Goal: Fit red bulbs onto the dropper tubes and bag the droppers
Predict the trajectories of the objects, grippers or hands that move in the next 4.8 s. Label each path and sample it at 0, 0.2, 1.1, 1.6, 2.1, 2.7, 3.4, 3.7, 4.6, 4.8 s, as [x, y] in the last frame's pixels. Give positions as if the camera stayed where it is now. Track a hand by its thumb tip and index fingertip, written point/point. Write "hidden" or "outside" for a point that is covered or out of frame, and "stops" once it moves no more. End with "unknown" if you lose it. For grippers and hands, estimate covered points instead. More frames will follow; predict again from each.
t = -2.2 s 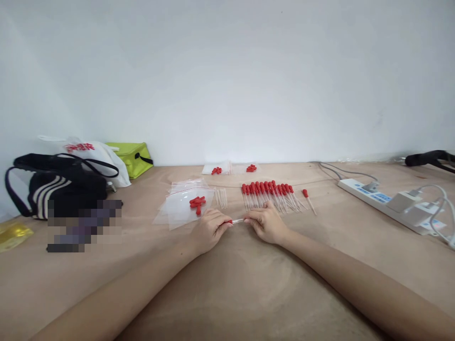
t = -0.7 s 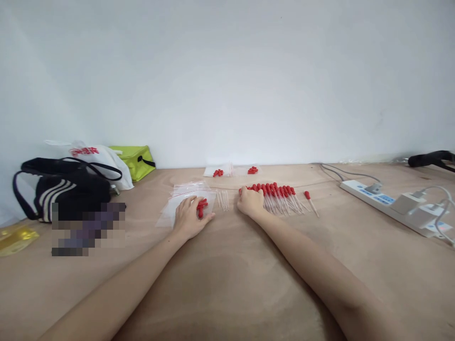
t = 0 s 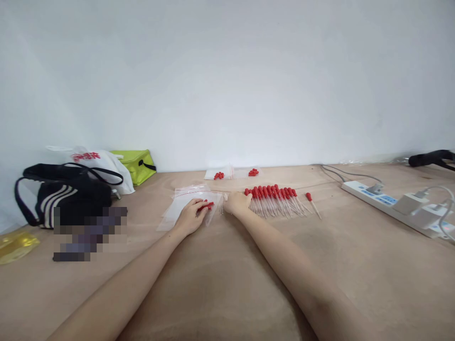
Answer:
red rubber bulb: [200, 208] [201, 208] [234, 221] [233, 225] [235, 231] [233, 232] [244, 194] stops
clear dropper tube: hidden [225, 198] [245, 218] [243, 224] [245, 228] [244, 231] [248, 202] [248, 203] stops
left hand: [206, 207]/[211, 204] [207, 208]/[209, 209] [232, 222]/[239, 222] [236, 226]/[238, 229] [238, 231]/[241, 235] [240, 232]/[239, 234] [217, 212]/[213, 202] [201, 203]/[204, 202] [206, 206]/[207, 204] [211, 205]/[212, 203]
right hand: [227, 201]/[230, 203] [228, 200]/[231, 203] [256, 223]/[249, 221] [255, 226]/[244, 225] [258, 223]/[249, 227] [257, 230]/[250, 234] [248, 203]/[248, 202] [241, 197]/[244, 197] [235, 203]/[237, 203] [261, 211]/[256, 209]

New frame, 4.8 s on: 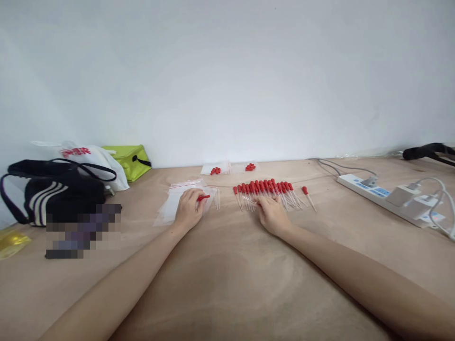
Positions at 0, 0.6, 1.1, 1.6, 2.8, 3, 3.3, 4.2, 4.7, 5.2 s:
red rubber bulb: [201, 198] [229, 212] [230, 220] [228, 224] [236, 188] [231, 190] stops
clear dropper tube: [252, 202] [239, 211] [239, 218] [240, 221] hidden hidden hidden hidden hidden [238, 201]
red rubber bulb: hidden [206, 200] [206, 200] [206, 200] [206, 200] [206, 200] [206, 200] [203, 200] [212, 202] [226, 212]
clear dropper tube: hidden hidden hidden hidden hidden hidden hidden [229, 204] [234, 198] [241, 210]
left hand: [206, 200]/[207, 199] [227, 214]/[233, 213] [232, 220]/[234, 223] [234, 224]/[234, 225] [206, 207]/[200, 202] [207, 203]/[201, 200] [207, 199]/[206, 193] [208, 201]/[208, 200] [217, 206]/[218, 202] [230, 214]/[226, 208]
right hand: [257, 205]/[252, 203] [249, 215]/[242, 214] [255, 217]/[245, 219] [248, 222]/[244, 225] [240, 193]/[241, 191] [236, 193]/[238, 191] [218, 196]/[222, 195] [230, 202]/[236, 203] [241, 201]/[241, 203] [253, 214]/[247, 214]

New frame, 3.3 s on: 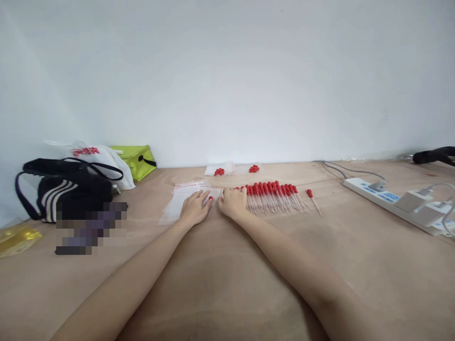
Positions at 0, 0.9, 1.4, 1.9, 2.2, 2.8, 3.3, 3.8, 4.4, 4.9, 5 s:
red rubber bulb: [210, 199] [208, 201] [217, 202] [230, 213] [233, 214] [235, 221] [233, 224] [233, 217] [241, 188] stops
clear dropper tube: hidden [232, 205] [238, 199] [245, 212] [246, 213] [245, 220] [244, 222] [240, 218] hidden hidden hidden
left hand: [211, 200]/[210, 194] [212, 201]/[212, 200] [221, 206]/[222, 203] [234, 215]/[230, 210] [237, 216]/[240, 213] [238, 221]/[240, 224] [239, 225]/[241, 226] [234, 217]/[237, 213] [209, 208]/[206, 202] [204, 205]/[206, 202] [204, 203]/[205, 198]
right hand: [222, 197]/[226, 196] [234, 203]/[239, 204] [245, 202]/[245, 205] [257, 215]/[251, 216] [255, 215]/[250, 216] [258, 219]/[248, 219] [253, 223]/[251, 227] [246, 220]/[248, 224] [243, 194]/[245, 193] [226, 205]/[231, 201] [226, 207]/[230, 203]

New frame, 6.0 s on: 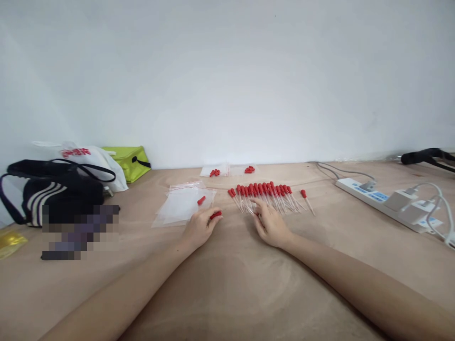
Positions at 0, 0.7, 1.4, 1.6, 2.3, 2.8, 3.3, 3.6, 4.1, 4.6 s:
red rubber bulb: [215, 215] [225, 220] [227, 225] [223, 219] [224, 228] [226, 192] stops
clear dropper tube: [249, 211] [235, 219] [239, 222] [238, 219] [238, 226] [236, 202] hidden hidden hidden hidden
left hand: [221, 216]/[222, 214] [229, 221]/[232, 221] [231, 226]/[232, 226] [228, 221]/[228, 221] [232, 228]/[233, 229] [208, 204]/[207, 199] [201, 204]/[200, 199] [202, 201]/[201, 201] stops
right hand: [255, 217]/[247, 204] [252, 223]/[237, 219] [249, 221]/[243, 221] [250, 220]/[245, 221] [248, 224]/[247, 229] [242, 209]/[243, 213] [229, 203]/[229, 200] [219, 202]/[223, 203] [215, 200]/[217, 198] [223, 202]/[226, 201]

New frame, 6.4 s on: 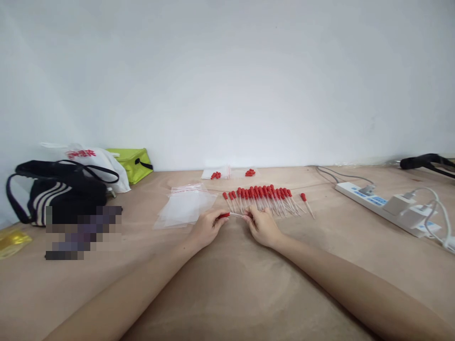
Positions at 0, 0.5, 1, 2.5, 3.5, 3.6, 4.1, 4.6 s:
red rubber bulb: [225, 216] [226, 220] [223, 224] [226, 225] [239, 190] [237, 190] [235, 193] hidden
clear dropper tube: [239, 216] [236, 220] [238, 223] [238, 224] [243, 198] hidden hidden hidden
left hand: [227, 218]/[230, 216] [229, 221]/[232, 225] [231, 224]/[232, 228] [233, 226]/[234, 227] [221, 215]/[219, 204] [220, 215]/[215, 204] [219, 216]/[211, 206] [195, 215]/[190, 205]
right hand: [246, 216]/[245, 219] [244, 221]/[242, 225] [244, 222]/[245, 229] [241, 222]/[242, 229] [242, 199]/[241, 198] [239, 196]/[239, 194] [235, 198]/[236, 196] [264, 231]/[258, 223]

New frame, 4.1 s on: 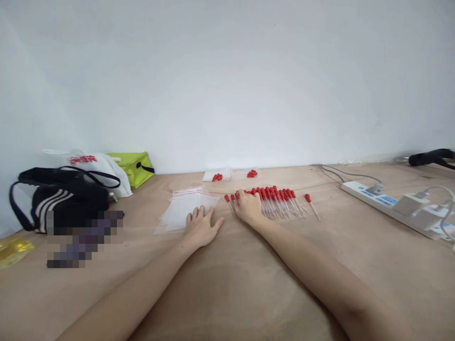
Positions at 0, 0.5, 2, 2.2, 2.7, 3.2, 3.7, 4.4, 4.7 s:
clear zip bag: [187, 207] [184, 207] [248, 251] [248, 251] [250, 251] [247, 250] [245, 251] [248, 246] [249, 245]
glass dropper with red bulb: [311, 203] [311, 203] [311, 203] [311, 203] [311, 203] [311, 203] [311, 203] [305, 198] [303, 185]
left hand: [222, 219]/[213, 208] [197, 219]/[192, 208] [227, 267]/[240, 243] unknown
right hand: [237, 200]/[239, 199] [269, 235]/[261, 227] [271, 244]/[259, 230] [270, 246]/[259, 235] [267, 247]/[262, 238] [269, 271]/[258, 255] [274, 288]/[253, 262] [304, 200]/[308, 199] [297, 192]/[303, 180]

